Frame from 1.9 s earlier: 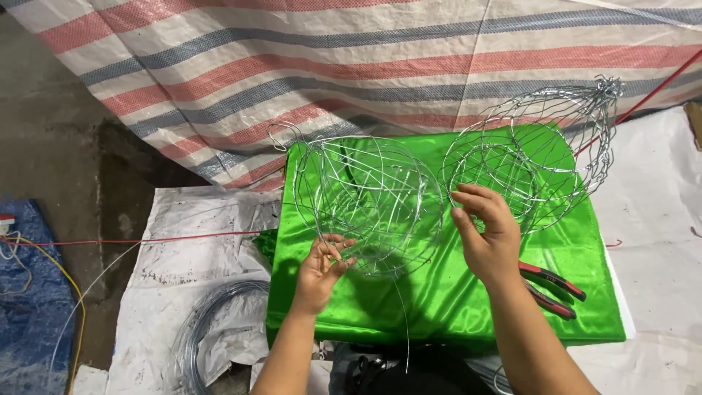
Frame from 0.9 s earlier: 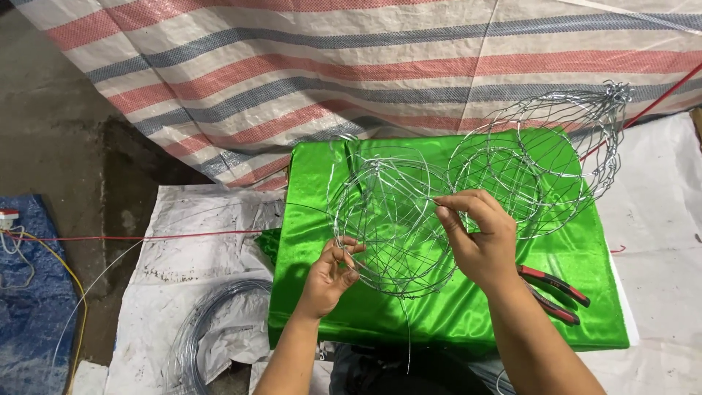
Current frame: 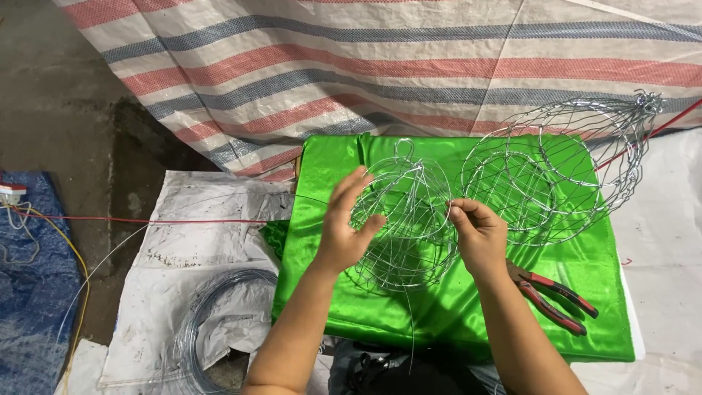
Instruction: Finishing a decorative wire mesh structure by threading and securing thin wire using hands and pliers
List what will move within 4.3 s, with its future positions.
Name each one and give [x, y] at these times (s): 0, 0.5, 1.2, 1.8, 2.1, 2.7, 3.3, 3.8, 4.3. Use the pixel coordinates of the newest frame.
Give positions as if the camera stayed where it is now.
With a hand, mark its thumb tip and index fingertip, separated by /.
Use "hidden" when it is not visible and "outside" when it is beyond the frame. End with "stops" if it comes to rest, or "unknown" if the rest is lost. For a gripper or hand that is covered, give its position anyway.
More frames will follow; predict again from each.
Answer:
small wire mesh cage with hook: [401, 223] [406, 227] [405, 228] [402, 226] [403, 227] [401, 222] [398, 181] [403, 166] [391, 172]
thin wire strand: [408, 302] [408, 302] [408, 302] [408, 302] [408, 302] [408, 302] [408, 302] [408, 302] [373, 263]
left hand: [387, 216]/[372, 178] [395, 238]/[376, 184] [397, 247]/[384, 179] [392, 242]/[381, 174] [364, 235]/[365, 167] [357, 210]/[364, 181] [320, 196]/[311, 177] [373, 259]/[392, 251] [367, 255]/[364, 253]
right hand: [452, 208]/[450, 204] [435, 224]/[444, 182] [431, 228]/[445, 192] [453, 219]/[451, 207] [458, 230]/[467, 206] [420, 263]/[434, 245] [469, 160]/[460, 159] [461, 128]/[456, 128] [432, 149]/[426, 148]

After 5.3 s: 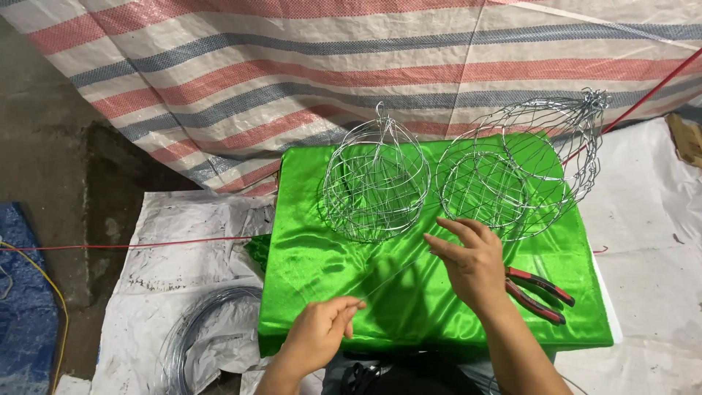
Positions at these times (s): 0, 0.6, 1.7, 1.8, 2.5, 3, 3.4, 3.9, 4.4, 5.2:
thin wire strand: [386, 282] [394, 285] [371, 262] [371, 261] [360, 244] [371, 254] [371, 258] [378, 263] stops
left hand: [353, 308]/[365, 305] [377, 325]/[391, 321] [375, 310]/[387, 313] [373, 309]/[385, 311] [370, 277]/[376, 280] [381, 288]/[383, 288] [380, 289]/[386, 286] [380, 291]/[382, 292] [380, 296]/[385, 299] [381, 296]/[385, 299]
right hand: [435, 249]/[427, 239] [405, 281]/[397, 256] [403, 205]/[396, 202] [406, 198]/[398, 194] [400, 176]/[403, 170] [398, 177]/[399, 178] [399, 183]/[398, 183] [410, 179]/[408, 171] [400, 180]/[405, 170] [403, 176]/[410, 164]

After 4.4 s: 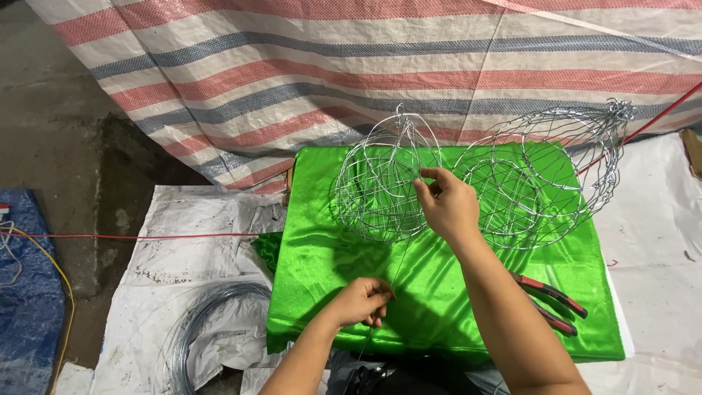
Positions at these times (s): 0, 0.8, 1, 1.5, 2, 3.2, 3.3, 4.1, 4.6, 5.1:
small wire mesh cage with hook: [387, 182] [387, 182] [387, 182] [387, 182] [388, 181] [395, 171] [394, 169] [396, 187] stops
thin wire strand: [401, 259] [402, 259] [402, 259] [402, 260] [398, 257] [401, 252] [407, 242] [421, 258] [417, 262] [416, 266]
left hand: [390, 297]/[394, 301] [390, 298]/[395, 301] [390, 298]/[395, 300] [389, 296]/[395, 301] [388, 294]/[393, 297] [386, 279]/[391, 253] [392, 277]/[398, 247] [404, 284]/[415, 279] [404, 285]/[412, 282] [404, 287]/[411, 288]
right hand: [415, 182]/[420, 173] [418, 179]/[425, 167] [419, 178]/[425, 169] [417, 179]/[422, 171] [408, 179]/[418, 172] [420, 155]/[426, 156] [428, 150]/[433, 155] [438, 156]/[442, 162] stops

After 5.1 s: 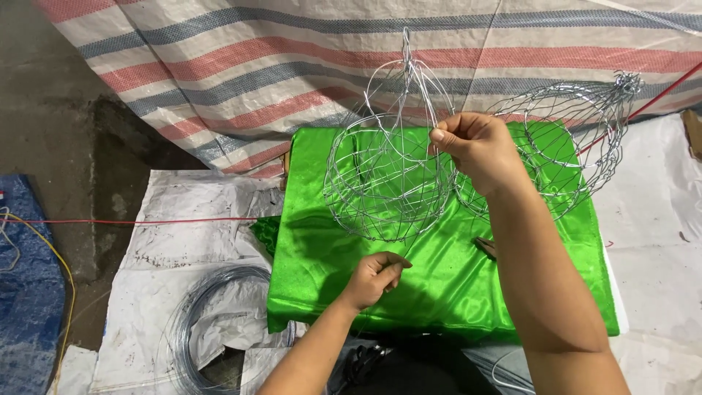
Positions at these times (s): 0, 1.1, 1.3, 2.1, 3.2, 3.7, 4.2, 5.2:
red and black pliers: [486, 248] [486, 248] [486, 248] [486, 248] [459, 285] [443, 278] [433, 289] [430, 307]
thin wire strand: [412, 244] [408, 235] [404, 236] [410, 257] [438, 261] [423, 255] [414, 266] [407, 284]
left hand: [401, 266]/[408, 266] [397, 258]/[407, 257] [396, 258]/[406, 257] [399, 271]/[415, 269] [436, 271]/[435, 261] [431, 276]/[428, 271] [421, 294]/[422, 286] [417, 306]/[404, 295]
right hand: [431, 131]/[437, 135] [420, 139]/[424, 145] [420, 137]/[420, 144] [523, 242]/[534, 231] [454, 302]/[456, 293] [451, 293]/[454, 283] [446, 315]/[441, 299] [437, 329]/[443, 324]

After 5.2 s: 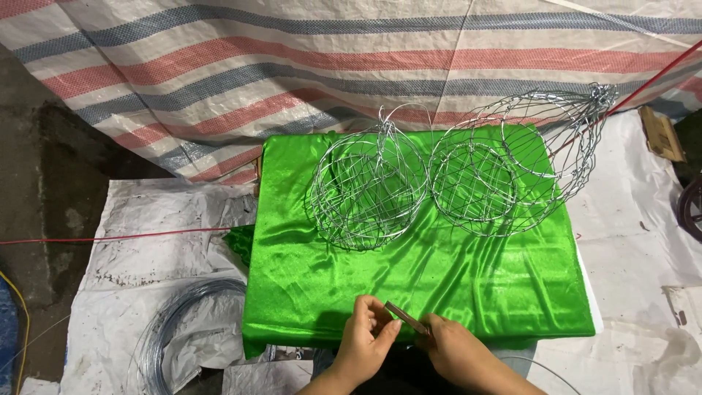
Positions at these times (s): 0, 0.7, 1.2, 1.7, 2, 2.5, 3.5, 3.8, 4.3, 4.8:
red and black pliers: [412, 323] [416, 351] [423, 353] [428, 346] [425, 343] [427, 293] [433, 294] [440, 290] [459, 268] [434, 267]
thin wire strand: [388, 301] [388, 346] [393, 337] [401, 336] [399, 338] [392, 305] [407, 297] [384, 309] [410, 267] [445, 284]
left hand: [400, 323]/[386, 313] [400, 351]/[425, 334] [397, 346]/[423, 323] [410, 347]/[434, 323] [409, 350]/[431, 320] [402, 304]/[427, 262] [406, 298]/[431, 264] [393, 280]/[414, 242] [403, 288]/[423, 253] [428, 306]/[436, 302]
right hand: [420, 341]/[426, 336] [421, 370]/[428, 365] [424, 385]/[419, 357] [427, 362]/[430, 360] [423, 367]/[434, 357] [434, 318]/[433, 308] [432, 319]/[445, 312] [454, 311]/[447, 294] [462, 289]/[474, 259] [458, 231]/[445, 224]

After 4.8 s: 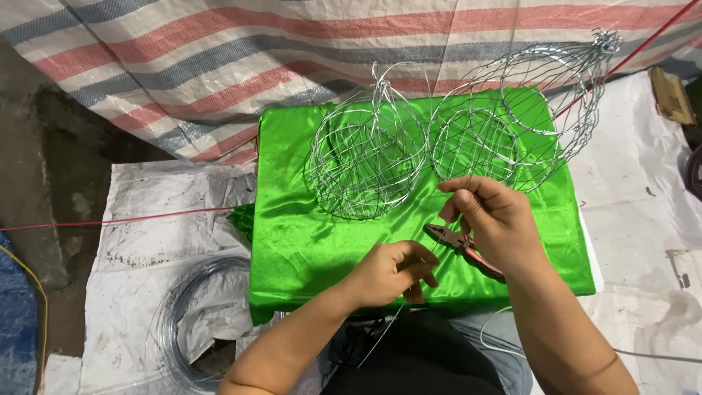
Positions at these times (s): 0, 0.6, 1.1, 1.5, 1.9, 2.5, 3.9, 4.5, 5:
thin wire strand: [444, 247] [443, 217] [450, 210] [329, 230] [538, 156] [432, 170] [406, 153] [413, 83] [416, 79]
left hand: [428, 269]/[436, 265] [435, 284]/[438, 285] [430, 286]/[434, 287] [403, 261]/[406, 271] [301, 330]/[308, 324] [382, 124]/[346, 63] [348, 141]/[338, 127] [374, 148]/[375, 98] [353, 91]/[382, 80]
right hand: [456, 194]/[443, 187] [441, 197]/[432, 200] [454, 200]/[444, 206] [407, 248]/[384, 245] [489, 188]/[476, 184] [431, 173]/[422, 172] [416, 161]/[411, 168] [398, 112]/[405, 92] [401, 100]/[406, 97]

